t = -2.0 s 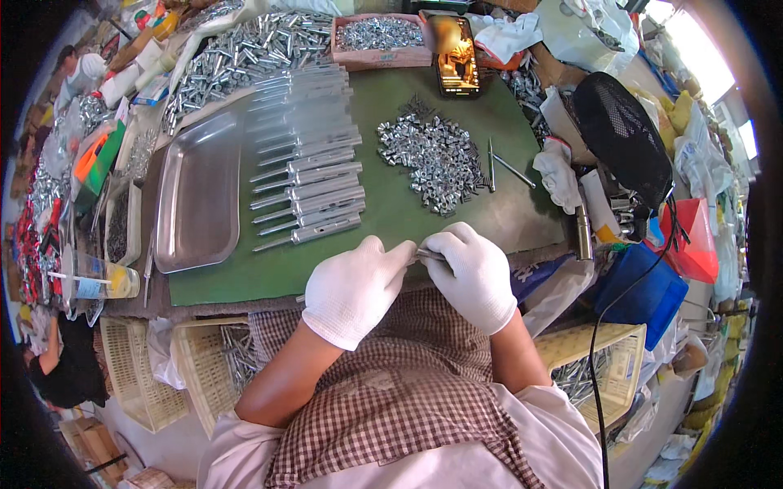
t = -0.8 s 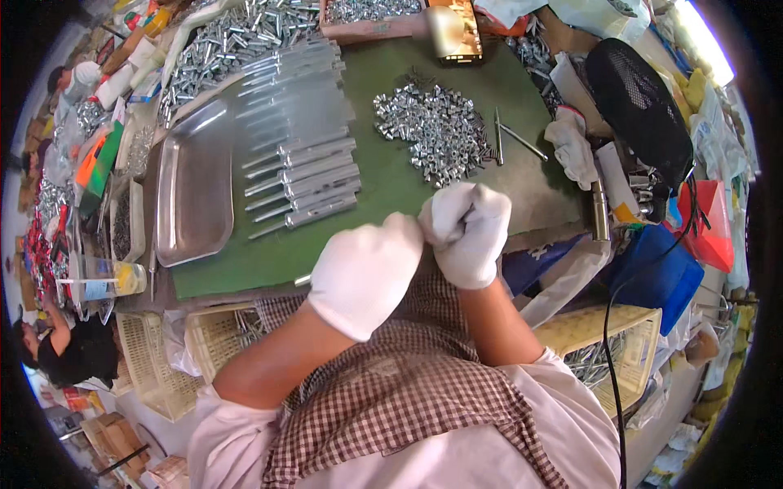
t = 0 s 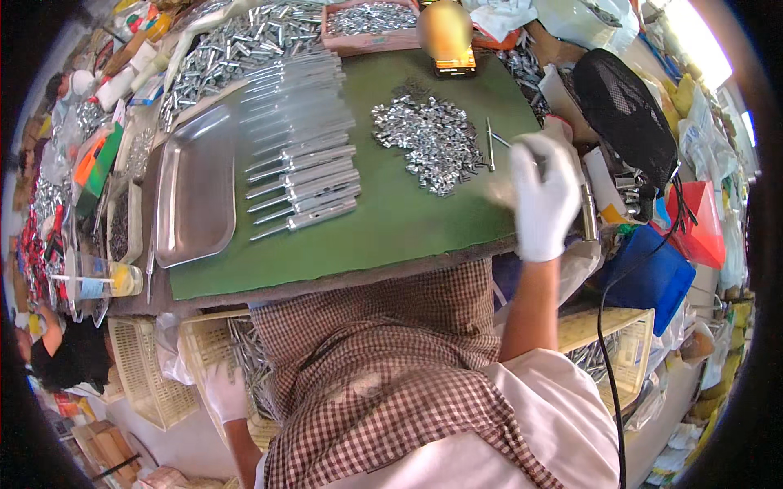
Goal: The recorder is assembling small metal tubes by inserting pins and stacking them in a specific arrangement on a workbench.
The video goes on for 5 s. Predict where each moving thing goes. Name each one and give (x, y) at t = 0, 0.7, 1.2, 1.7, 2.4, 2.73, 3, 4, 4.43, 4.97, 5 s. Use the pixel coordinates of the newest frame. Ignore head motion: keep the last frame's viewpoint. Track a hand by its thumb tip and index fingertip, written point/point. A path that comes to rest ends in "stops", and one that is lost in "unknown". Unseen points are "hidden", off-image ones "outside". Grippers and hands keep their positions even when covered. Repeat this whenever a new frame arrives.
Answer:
metal tube with pin: (308, 219) (308, 219) (308, 219) (324, 212) (328, 230) (374, 247) (375, 249) (391, 242) stops
dirty work glove with red cuff: (557, 137) (382, 220) (522, 235) (570, 150) (576, 161) stops
small metal hand tool: hidden hidden hidden hidden (443, 231) (427, 232) (429, 235) (438, 239) (458, 190) (448, 234) (444, 236)
left hand: (235, 369)/(223, 358) (320, 301)/(338, 283) (315, 251)/(327, 232) (322, 241)/(324, 213) (339, 239)/(334, 224) (373, 265)/(378, 228) (367, 261)/(383, 226) (393, 249)/(399, 233) stops
right hand: (518, 153)/(524, 143) (397, 240)/(407, 218) (533, 246)/(534, 224) (573, 165)/(582, 147) (432, 237)/(426, 219) (410, 238)/(397, 232) (405, 244)/(411, 236) (422, 240)/(427, 229) (445, 195)/(454, 184) (430, 236)/(434, 225) (428, 237)/(432, 226)

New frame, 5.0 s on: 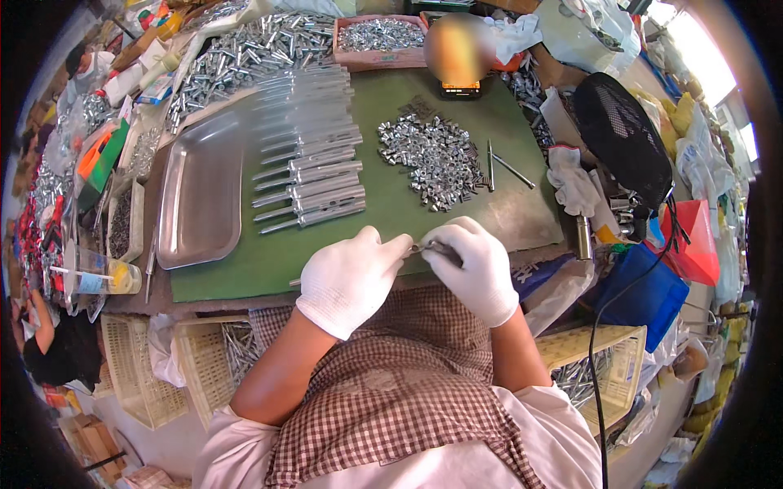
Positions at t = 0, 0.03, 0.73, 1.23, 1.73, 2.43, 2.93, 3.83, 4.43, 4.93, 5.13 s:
metal tube with pin: (389, 257) (390, 257) (384, 259) (377, 260) (364, 267) (378, 262) (378, 251) (394, 249) (396, 250) (389, 251) (389, 253)
small metal hand tool: (445, 252) (442, 253) (441, 239) (463, 219) (465, 227) (457, 236) (437, 247) (446, 236) (467, 240) (472, 244) (450, 251)
left hand: (396, 262)/(402, 247) (396, 263)/(401, 247) (394, 262)/(403, 242) (395, 264)/(403, 248) (402, 262)/(391, 256) (405, 243)/(397, 235) (409, 246)/(394, 238) (392, 257)/(396, 239) stops
right hand: (429, 253)/(432, 243) (427, 254)/(430, 244) (424, 233)/(429, 228) (477, 193)/(451, 230) (483, 199)/(458, 243) (469, 207)/(446, 242) (419, 240)/(415, 225) (434, 234)/(434, 223) (440, 237)/(442, 225) (438, 240)/(438, 227) (427, 246)/(428, 237)

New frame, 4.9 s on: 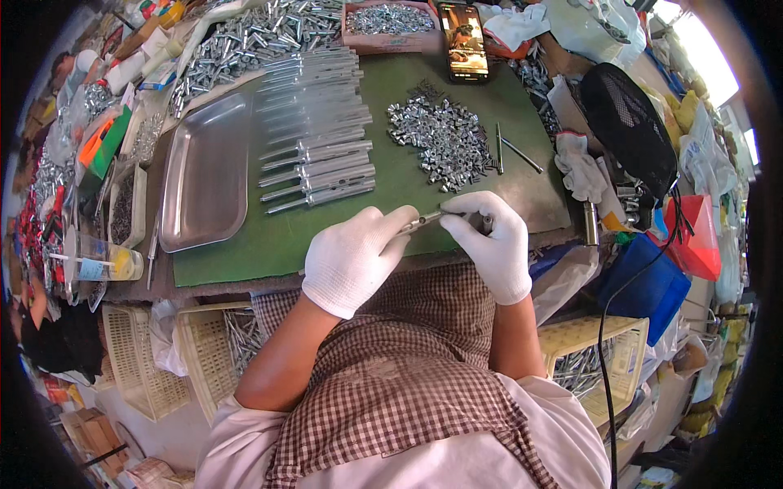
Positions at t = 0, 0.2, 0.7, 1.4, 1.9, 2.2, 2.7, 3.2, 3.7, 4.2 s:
metal tube with pin: (399, 230) (399, 232) (400, 245) (409, 238) (410, 240) (410, 244) (404, 247) (403, 246) (397, 245) (391, 244)
small metal hand tool: (483, 224) (461, 231) (450, 254) (502, 195) (474, 200) (478, 214) (456, 243) (471, 226) (481, 204) (483, 218)
left hand: (400, 238)/(407, 220) (401, 239)/(411, 221) (408, 248)/(411, 235) (409, 247)/(416, 230) (409, 249)/(417, 230) (412, 252)/(421, 232) (413, 254)/(421, 234) (415, 252)/(424, 226) (415, 252)/(420, 230) (421, 244)/(417, 228)
right hand: (449, 219)/(449, 206) (437, 226)/(439, 216) (438, 242)/(435, 226) (483, 189)/(485, 178) (461, 198)/(466, 193) (460, 214)/(461, 205) (441, 243)/(444, 235) (449, 226)/(455, 210) (501, 176)/(469, 219) (494, 193)/(464, 233)

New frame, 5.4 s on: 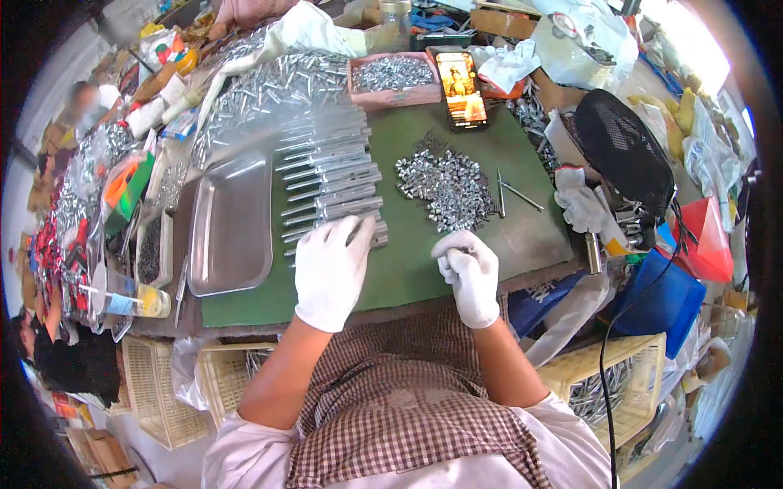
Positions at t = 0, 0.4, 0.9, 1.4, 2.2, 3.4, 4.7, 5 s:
metal tube with pin: (371, 243) (364, 262) (361, 275) (402, 286) (418, 286) stops
small metal hand tool: (466, 251) (468, 249) (486, 262) (458, 267) (482, 226) (462, 273) stops
left hand: (364, 248)/(369, 220) (373, 277)/(372, 249) (364, 284)/(361, 267) (405, 300)/(406, 271) (420, 292)/(430, 276) stops
right hand: (448, 253)/(437, 251) (451, 251)/(434, 249) (468, 268)/(451, 250) (444, 270)/(427, 274) (470, 227)/(475, 219) (445, 281)/(453, 270) (452, 278)/(455, 268) (448, 278)/(461, 271)

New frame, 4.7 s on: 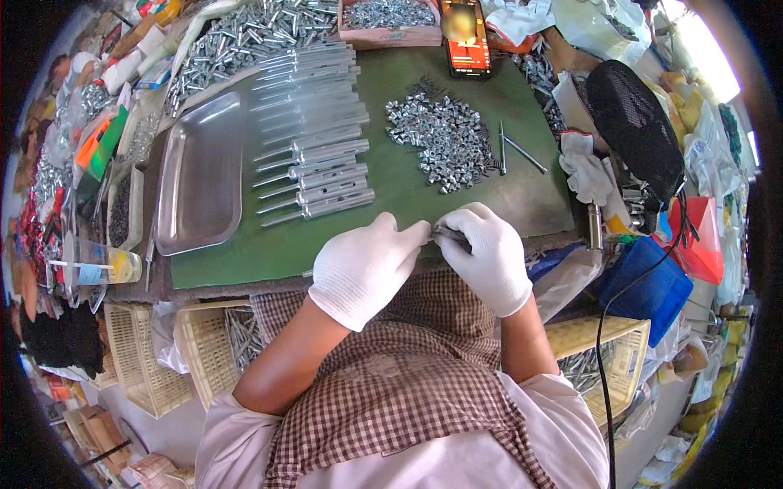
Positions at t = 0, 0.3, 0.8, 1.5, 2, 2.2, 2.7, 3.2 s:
metal tube with pin: (322, 209) (322, 209) (322, 209) (322, 209) (322, 209) (322, 209) (349, 216) (379, 236)
small metal hand tool: (454, 237) (452, 236) (485, 200) (501, 206) (487, 206) (474, 205) (470, 203) (439, 224)
left hand: (411, 249)/(419, 234) (408, 250)/(420, 230) (414, 249)/(423, 230) (427, 241)/(420, 226) (222, 336)/(212, 321) (281, 290)/(276, 267) (355, 221)/(351, 207) (379, 255)/(384, 219)
right hand: (443, 238)/(447, 228) (438, 238)/(452, 232) (512, 173)/(473, 210) (523, 182)/(492, 222) (508, 180)/(473, 215) (483, 183)/(456, 213) (453, 203)/(430, 184) (424, 226)/(410, 226)

